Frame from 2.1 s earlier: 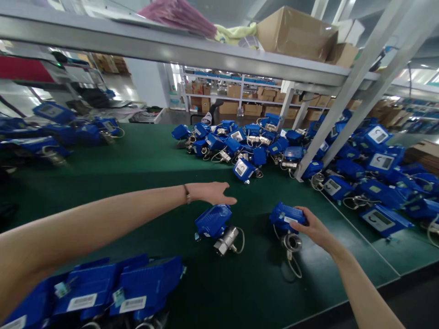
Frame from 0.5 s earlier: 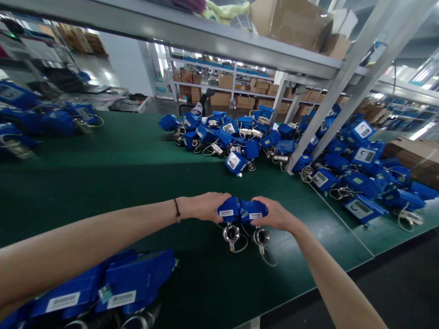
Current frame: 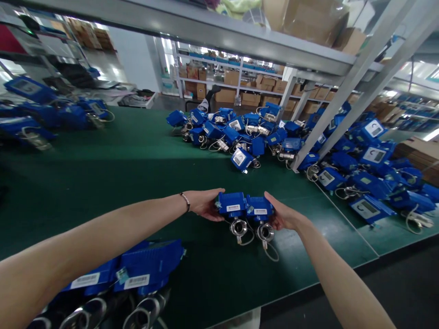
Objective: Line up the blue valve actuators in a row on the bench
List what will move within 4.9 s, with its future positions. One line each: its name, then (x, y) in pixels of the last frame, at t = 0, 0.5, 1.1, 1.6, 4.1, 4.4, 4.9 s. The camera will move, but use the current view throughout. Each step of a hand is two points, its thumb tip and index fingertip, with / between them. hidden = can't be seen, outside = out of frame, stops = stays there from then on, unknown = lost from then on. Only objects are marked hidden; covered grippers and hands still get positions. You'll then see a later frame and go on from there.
blue valve actuator: (233, 207) (227, 242) (231, 240) (227, 235) (97, 265) (3, 288) (11, 276)
blue valve actuator: (259, 210) (263, 237) (269, 243) (254, 244) hidden hidden outside
blue valve actuator: (150, 268) (150, 268) (150, 268) (150, 268) outside outside outside
blue valve actuator: (89, 277) (89, 277) (89, 277) (89, 277) outside outside outside
blue valve actuator: (36, 290) (36, 290) (36, 290) hidden outside outside outside
left hand: (226, 190)/(226, 211) (221, 260)/(229, 228) (229, 217)/(226, 226) (221, 254)/(234, 216) outside outside outside
right hand: (267, 194)/(266, 219) (272, 261)/(282, 217) (278, 229)/(272, 232) (257, 255)/(252, 226) (58, 293)/(69, 259) outside outside

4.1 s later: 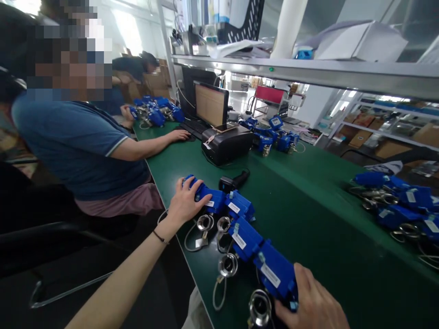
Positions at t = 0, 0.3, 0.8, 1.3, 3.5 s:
blue valve actuator: (275, 271) (244, 234) (245, 227) stops
blue valve actuator: (246, 239) (220, 206) (217, 201) (217, 201) hidden
blue valve actuator: (239, 207) (224, 182) (220, 178) (217, 175) hidden
blue valve actuator: (213, 201) (201, 183) (199, 181) (199, 181) hidden
blue valve actuator: (193, 186) (182, 171) (179, 164) (177, 166) hidden
left hand: (210, 196)/(203, 183) (194, 179)/(190, 168) (196, 187)/(199, 169) (196, 190)/(198, 170) (438, 324)/(428, 292)
right hand: (276, 288)/(283, 262) (239, 242)/(252, 225) (229, 212)/(247, 191) (211, 180)/(224, 176) outside

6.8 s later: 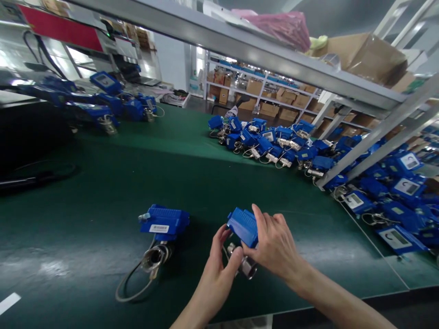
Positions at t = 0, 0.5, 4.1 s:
blue valve actuator: (244, 228) (223, 223) (144, 230)
left hand: (235, 245)/(225, 227) (216, 218)/(215, 216) unknown
right hand: (242, 240)/(252, 207) (233, 248)/(239, 210) (238, 226)/(226, 208)

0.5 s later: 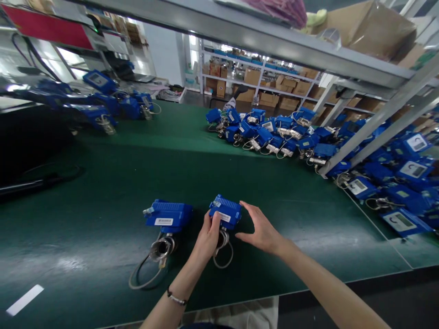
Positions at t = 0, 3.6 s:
blue valve actuator: (225, 214) (149, 223)
right hand: (236, 236)/(240, 200) (239, 216)/(227, 199)

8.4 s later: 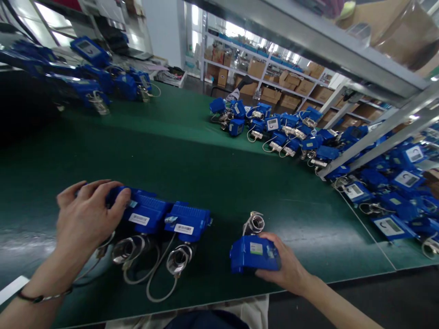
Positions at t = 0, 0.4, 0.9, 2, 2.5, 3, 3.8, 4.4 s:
blue valve actuator: hidden (119, 201) (119, 201) outside outside hidden hidden hidden
blue valve actuator: (145, 215) (145, 215) (145, 215) (37, 225) outside outside outside hidden
blue valve actuator: (187, 223) (187, 223) (187, 223) (86, 224) outside outside outside hidden
blue valve actuator: (254, 254) (243, 239) (240, 230) hidden (41, 210) (21, 206) outside outside
right hand: (261, 274)/(260, 238) (247, 215)/(238, 234) (239, 247)/(241, 219) unknown

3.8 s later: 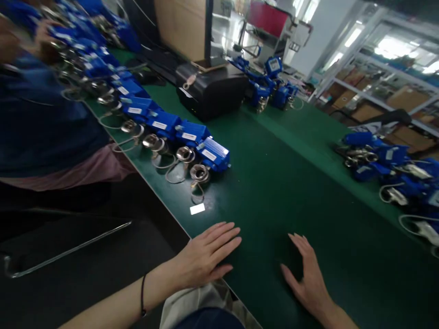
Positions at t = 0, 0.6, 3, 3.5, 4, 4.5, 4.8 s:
blue valve actuator: (357, 139) (357, 139) (357, 139) (357, 139) (362, 139) (350, 165) (346, 215)
blue valve actuator: (374, 171) (374, 171) (374, 171) (366, 166) (362, 170) (369, 206) (387, 261)
left hand: (228, 262)/(242, 237) (243, 268)/(258, 244) (316, 203)/(324, 195) (341, 154)/(336, 145) (352, 149)/(345, 153) (344, 176)/(338, 184) (322, 225)/(311, 232)
right hand: (284, 264)/(292, 236) outside (383, 250)/(382, 227) (366, 160)/(389, 163) (364, 160)/(382, 164) (373, 204)/(386, 194) (396, 277)/(395, 240)

